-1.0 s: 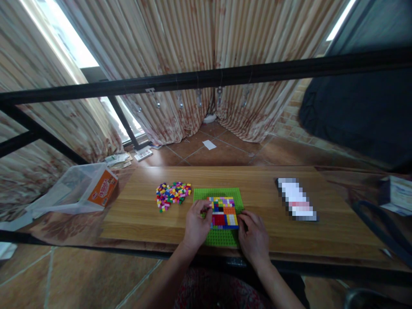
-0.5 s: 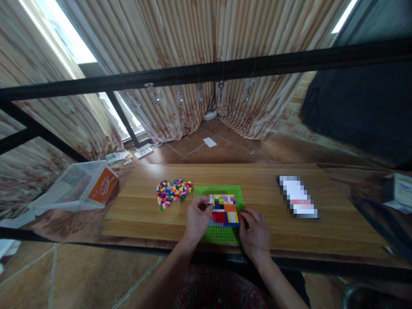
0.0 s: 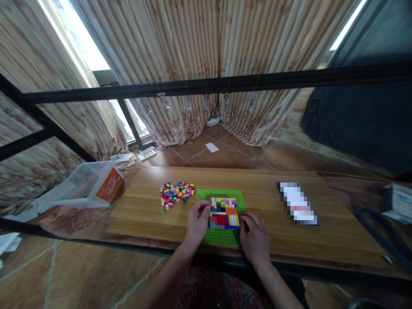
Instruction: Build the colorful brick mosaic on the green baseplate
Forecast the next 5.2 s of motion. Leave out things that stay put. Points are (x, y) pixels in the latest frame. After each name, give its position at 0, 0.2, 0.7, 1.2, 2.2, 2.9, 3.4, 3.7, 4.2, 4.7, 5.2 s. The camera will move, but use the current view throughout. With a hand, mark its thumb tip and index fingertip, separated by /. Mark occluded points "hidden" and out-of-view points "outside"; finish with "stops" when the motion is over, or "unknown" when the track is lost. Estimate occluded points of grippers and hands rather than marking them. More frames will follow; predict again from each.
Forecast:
left hand: (209, 207)/(210, 206) (210, 204)/(211, 205) (215, 208)/(212, 203) (213, 207)/(212, 205) (210, 206)/(211, 203) (209, 206)/(211, 202) (211, 207)/(213, 199) (204, 205)/(208, 200) (206, 206)/(209, 201) (186, 214)/(191, 208) (188, 215)/(194, 209)
right hand: (242, 221)/(239, 219) (242, 221)/(238, 219) (242, 222)/(240, 219) (242, 223)/(240, 219) (234, 203)/(234, 197) (238, 204)/(235, 198) (237, 205)/(235, 198) (223, 210)/(224, 196) (212, 219)/(212, 201) (204, 203)/(203, 195) (193, 200)/(193, 197)

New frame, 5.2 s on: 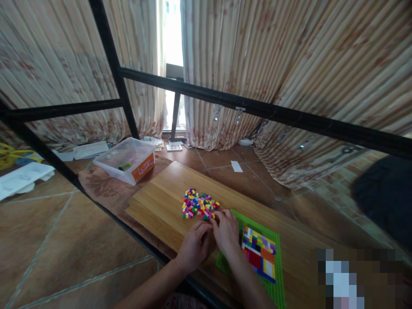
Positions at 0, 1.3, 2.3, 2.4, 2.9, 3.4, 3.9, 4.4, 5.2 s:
small yellow brick: hidden (212, 233) (260, 249) (262, 247) (253, 240) (257, 238) stops
right hand: (215, 218)/(214, 215) (212, 236)/(208, 230) (262, 251)/(256, 243) (265, 250)/(260, 242) (256, 242)/(251, 239) (261, 243)/(255, 238) (258, 242)/(254, 236) stops

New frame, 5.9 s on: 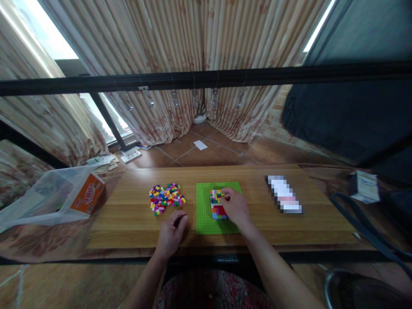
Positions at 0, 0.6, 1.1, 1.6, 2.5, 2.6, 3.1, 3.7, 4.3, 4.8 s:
small red brick: hidden hidden (205, 223) (211, 223) (220, 199) (221, 199) (222, 198) stops
left hand: (187, 218)/(188, 218) (187, 217)/(188, 217) (204, 225)/(207, 221) (211, 223)/(210, 218) (206, 225)/(209, 219) stops
right hand: (224, 199)/(220, 192) (223, 201)/(220, 191) (213, 226)/(206, 218) (213, 227)/(209, 220) (225, 203)/(219, 199) (224, 203)/(219, 198) (226, 201)/(222, 196) stops

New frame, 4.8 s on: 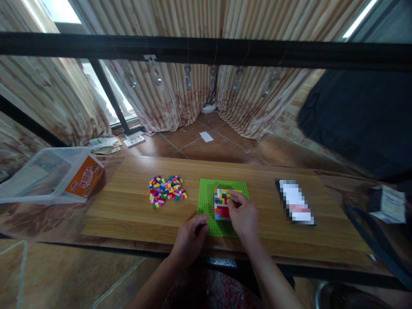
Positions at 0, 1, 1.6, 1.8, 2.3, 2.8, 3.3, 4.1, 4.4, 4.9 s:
small pink brick: hidden hidden hidden hidden hidden hidden (202, 214) (187, 205) (180, 203) (178, 204)
left hand: (207, 226)/(211, 222) (207, 226)/(210, 221) (207, 227)/(211, 223) (200, 217)/(204, 213) (183, 201)/(181, 198) (179, 199)/(180, 199) (201, 217)/(201, 217) (188, 207)/(188, 207) (176, 207)/(179, 206) (176, 206)/(179, 206)
right hand: (231, 200)/(228, 193) (236, 200)/(231, 194) (234, 213)/(223, 202) (234, 212)/(223, 202) (233, 213)/(224, 203) (236, 210)/(229, 203) (205, 215)/(203, 212) (235, 207)/(233, 205) (233, 201)/(227, 201) (233, 200)/(230, 198)

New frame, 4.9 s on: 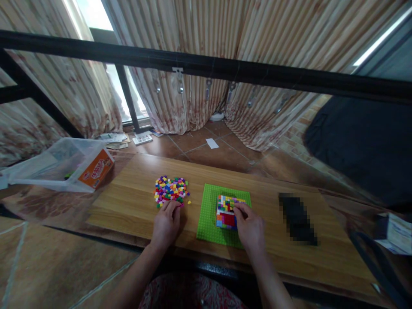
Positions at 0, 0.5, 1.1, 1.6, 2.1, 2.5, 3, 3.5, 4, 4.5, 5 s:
small yellow brick: (189, 203) (189, 203) (189, 203) (189, 203) (188, 203) (206, 214) (235, 210) (234, 206) (235, 204) (235, 204) hidden
right hand: (237, 208)/(233, 206) (235, 207)/(232, 207) (234, 206)/(232, 206) (216, 209)/(211, 208) (190, 204)/(186, 207) (208, 215)/(204, 215) (239, 213)/(236, 210) (237, 208)/(232, 208) (237, 207)/(236, 204) stops

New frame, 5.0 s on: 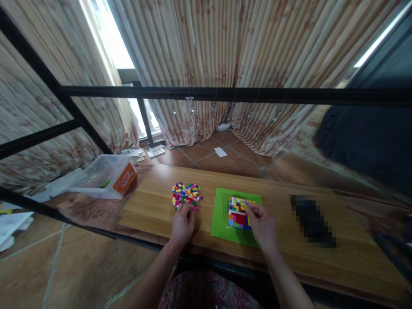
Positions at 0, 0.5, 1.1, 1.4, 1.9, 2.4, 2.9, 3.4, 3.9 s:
pile of loose colorful bricks: (186, 195) (188, 196) (190, 204) (193, 215) (191, 211) stops
left hand: (194, 211)/(196, 211) (178, 184)/(180, 179) (189, 194)/(195, 191) (191, 200)/(198, 198) (176, 193)/(183, 190) (177, 193)/(184, 191) (178, 191)/(184, 191) stops
right hand: (249, 208)/(247, 206) (220, 210)/(216, 207) (192, 194)/(189, 189) (196, 201)/(191, 197) (198, 196)/(193, 196) (191, 198)/(190, 200) (199, 199)/(194, 198) (255, 214)/(252, 211) (245, 210)/(242, 209)

